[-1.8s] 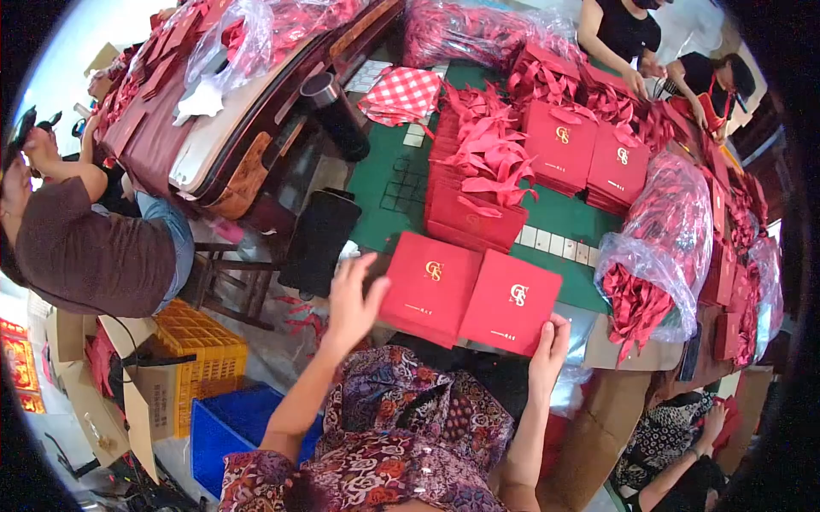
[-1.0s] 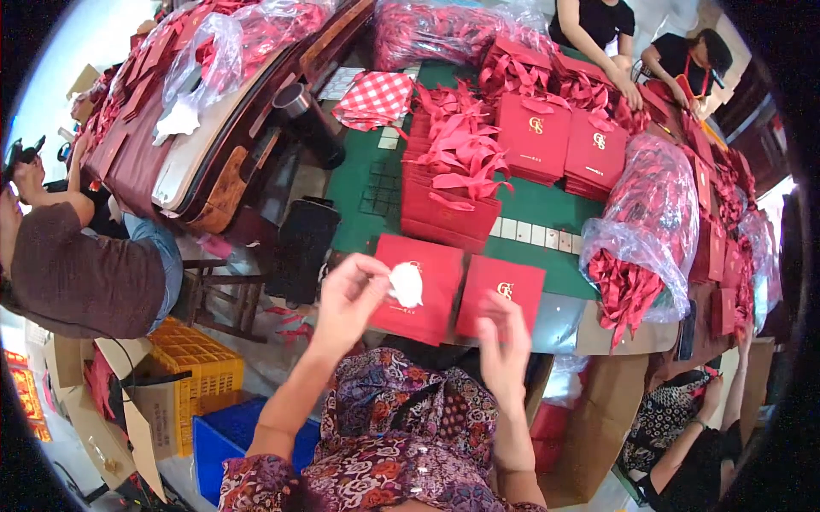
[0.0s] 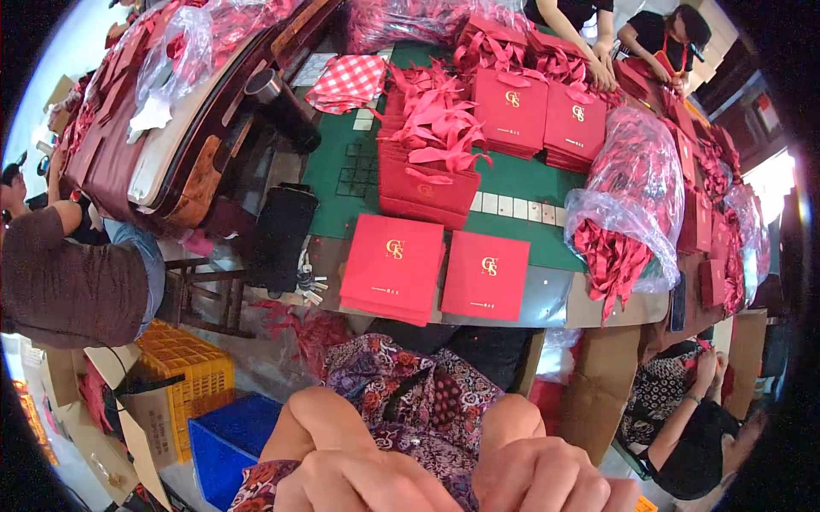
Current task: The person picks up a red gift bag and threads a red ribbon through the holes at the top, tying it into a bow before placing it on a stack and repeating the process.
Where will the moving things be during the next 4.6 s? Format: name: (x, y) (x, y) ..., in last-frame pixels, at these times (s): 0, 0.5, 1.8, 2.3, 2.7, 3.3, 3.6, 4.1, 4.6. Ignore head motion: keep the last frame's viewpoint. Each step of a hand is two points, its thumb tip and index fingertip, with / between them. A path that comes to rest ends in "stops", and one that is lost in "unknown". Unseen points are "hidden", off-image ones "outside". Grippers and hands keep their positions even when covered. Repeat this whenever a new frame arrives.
red gift bag with gold logo: (486, 276) (486, 276) (486, 276) (489, 284) (491, 290) (505, 316) (504, 320) (514, 326) (516, 327)
white tissue: hidden hidden (317, 233) (332, 233) (346, 233) stops
red ribbon: hidden hidden hidden hidden hidden (579, 299) (559, 292) (551, 277) (554, 276)
left hand: outside outside (319, 232)/(317, 223) (388, 230)/(391, 220) (494, 273)/(507, 241) (509, 300)/(513, 274) (510, 299)/(515, 282) (517, 300)/(523, 291) (518, 300)/(525, 290)
right hand: outside outside (449, 311)/(455, 299) (497, 309)/(518, 289) (586, 297)/(593, 288) (533, 328)/(542, 325) (528, 312)/(534, 307) (531, 307)/(536, 306) (534, 307)/(540, 303)

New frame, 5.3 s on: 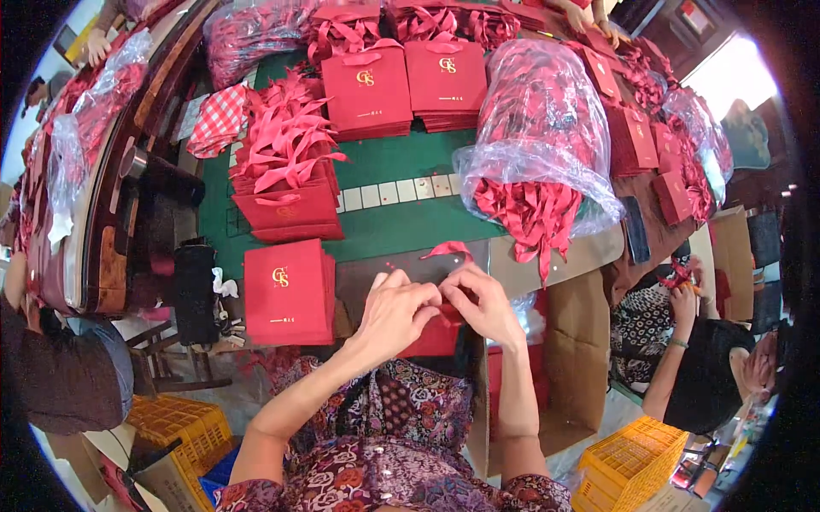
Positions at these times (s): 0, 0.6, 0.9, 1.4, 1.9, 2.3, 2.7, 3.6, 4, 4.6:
red gift bag with gold logo: (433, 326) (421, 318) (413, 321) (415, 312) (416, 292) (416, 292) (416, 292) (417, 303) stops
red ribbon: (451, 251) (446, 258) (455, 285) (454, 287) (451, 267) (454, 265) (454, 267) (460, 277) stops
left hand: (435, 312)/(432, 305) (433, 315)/(436, 309) (423, 305)/(420, 297) (423, 278)/(417, 269) (423, 290)/(428, 274) (403, 287)/(411, 280) (394, 279)/(400, 270) (392, 286)/(394, 268) (394, 295)/(395, 269) (387, 289)/(392, 279)
right hand: (449, 292)/(447, 289) (440, 301)/(440, 300) (467, 261)/(462, 258) (495, 270)/(499, 269) (439, 306)/(446, 300) (411, 309)/(426, 290) (410, 293)/(414, 286) (413, 287)/(420, 284) (412, 292)/(420, 290) (405, 294)/(414, 295)

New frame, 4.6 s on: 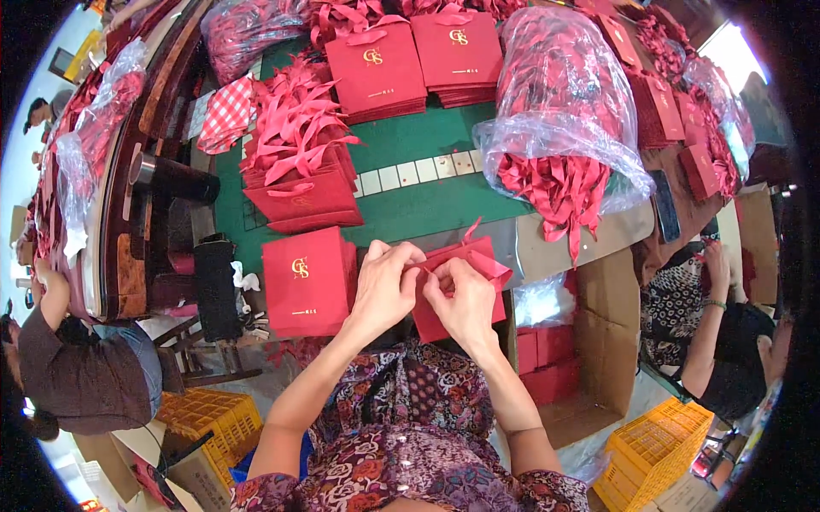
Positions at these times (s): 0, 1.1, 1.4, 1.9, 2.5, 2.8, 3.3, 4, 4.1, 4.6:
red gift bag with gold logo: (446, 289) (444, 305) (438, 309) (443, 300) (441, 303) (450, 308) (452, 310) (452, 294) (464, 281) (446, 268)
red ribbon: (487, 264) (462, 299) (457, 306) (451, 280) (461, 284) (460, 289) (460, 298) (483, 282) (491, 278) (478, 263)
left hand: (413, 273)/(417, 262) (429, 284)/(436, 277) (425, 288)/(435, 279) (420, 261)/(418, 249) (430, 249)/(422, 246) (434, 254)/(427, 251) (447, 259)/(442, 259) (458, 264)/(455, 248) (451, 279)/(446, 247) (439, 284)/(434, 257)
right hand: (431, 278)/(441, 278) (450, 271)/(449, 268) (438, 266)/(440, 265) (481, 227)/(487, 228) (480, 248)/(489, 237) (470, 246)/(476, 236) (460, 254)/(457, 248) (489, 245)/(487, 242) (507, 237)/(504, 234) (507, 216)/(502, 214)

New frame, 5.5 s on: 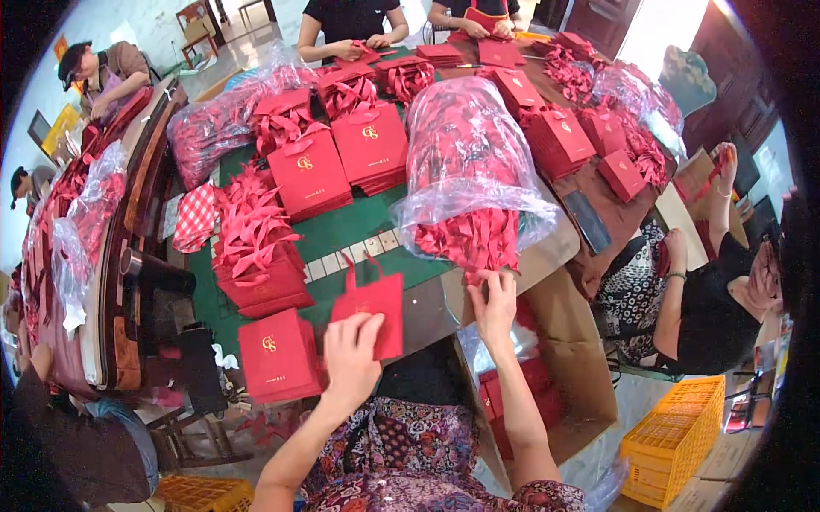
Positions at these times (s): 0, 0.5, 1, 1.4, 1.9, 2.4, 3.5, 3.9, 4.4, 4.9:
red gift bag with gold logo: (370, 317) (389, 331) (390, 332) (390, 332) (390, 332) (395, 331) (402, 337) (400, 346) (400, 341) (394, 353)
red ribbon: hidden (475, 273) (421, 315) (416, 315) (407, 319) (412, 352) (406, 321) (404, 352) (400, 363) (411, 346)
left hand: (367, 351)/(379, 317) (424, 365)/(414, 326) (394, 304)/(403, 303) (409, 326)/(403, 305) (388, 327)/(379, 307) (395, 316)/(389, 294) (397, 323)/(402, 305) (394, 326)/(398, 311) (391, 322)/(393, 306) (393, 330)/(400, 320)
right hand: (475, 286)/(482, 278) (461, 291)/(464, 284) (408, 357)/(403, 350) (407, 356)/(406, 347) (425, 296)/(435, 296) (422, 310)/(424, 305) (412, 312)/(419, 310) (409, 316)/(415, 313) stops

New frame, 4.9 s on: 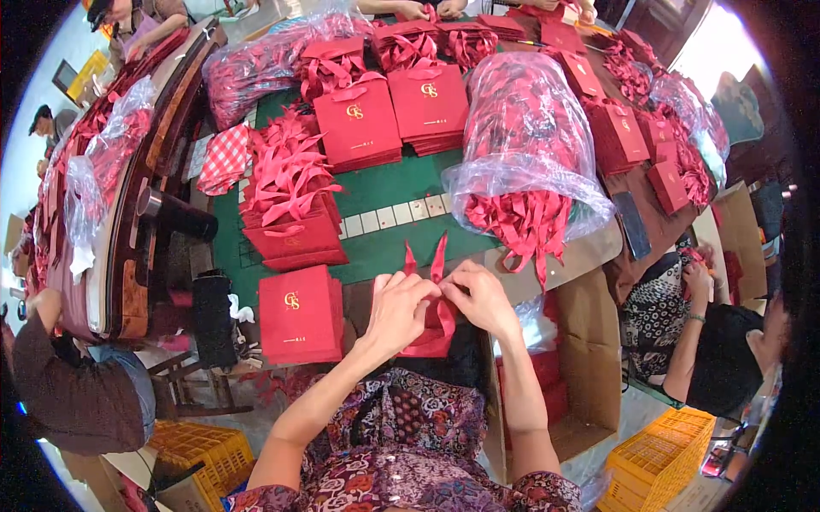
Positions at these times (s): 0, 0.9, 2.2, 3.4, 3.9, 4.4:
red ribbon: (442, 323) (437, 307) (424, 315) (418, 325) (417, 322) (424, 306)
left hand: (425, 303)/(435, 293) (428, 285)/(430, 267) (405, 300)/(404, 277) (406, 298)/(411, 292) (410, 298)/(410, 289) (416, 302)/(414, 295)
right hand: (446, 285)/(449, 283) (454, 267)/(455, 260) (431, 296)/(433, 291) (423, 297)/(428, 299) (421, 302)/(426, 298) (429, 286)/(432, 285)

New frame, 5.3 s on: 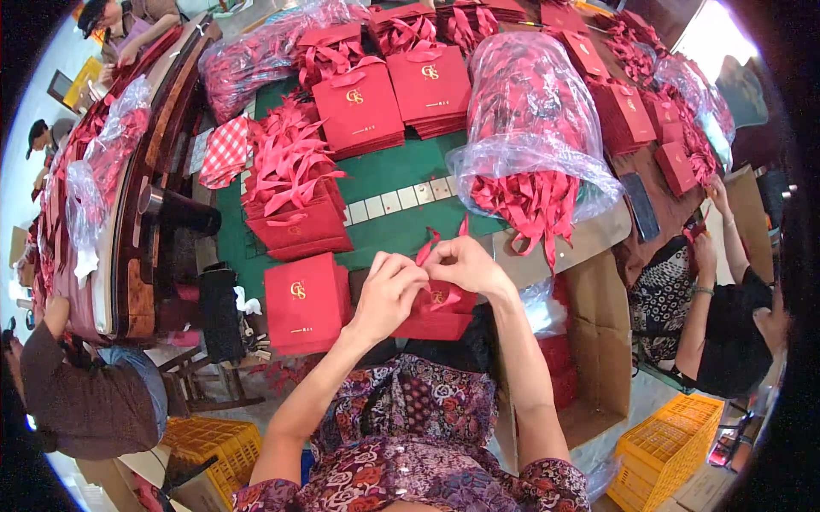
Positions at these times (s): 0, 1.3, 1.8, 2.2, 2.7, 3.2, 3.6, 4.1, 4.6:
red gift bag with gold logo: (436, 307) (432, 311) (438, 310) (438, 306) (435, 302) (410, 259) (411, 196) (418, 192) (418, 192)
red ribbon: (445, 237) (445, 237) (445, 237) (445, 237) (454, 238) (418, 170) (398, 135) stops
red ribbon: (443, 298) (436, 303) (447, 311) (450, 316) (451, 282) (411, 207) (402, 160) stops
left hand: (421, 284)/(422, 279) (426, 264)/(417, 262) (437, 267)/(431, 263) (440, 265)/(436, 254) (426, 314)/(417, 274) (393, 267)/(370, 231) (398, 200)/(375, 180) (421, 220)/(386, 185) (306, 283)/(283, 261)
right hand: (427, 268)/(424, 270) (446, 254)/(455, 253) (445, 256)/(442, 247) (455, 251)/(450, 249) (471, 217)/(464, 218) (487, 225)/(485, 214) (465, 262)/(465, 256) (499, 222)/(497, 206) (486, 230)/(490, 226)

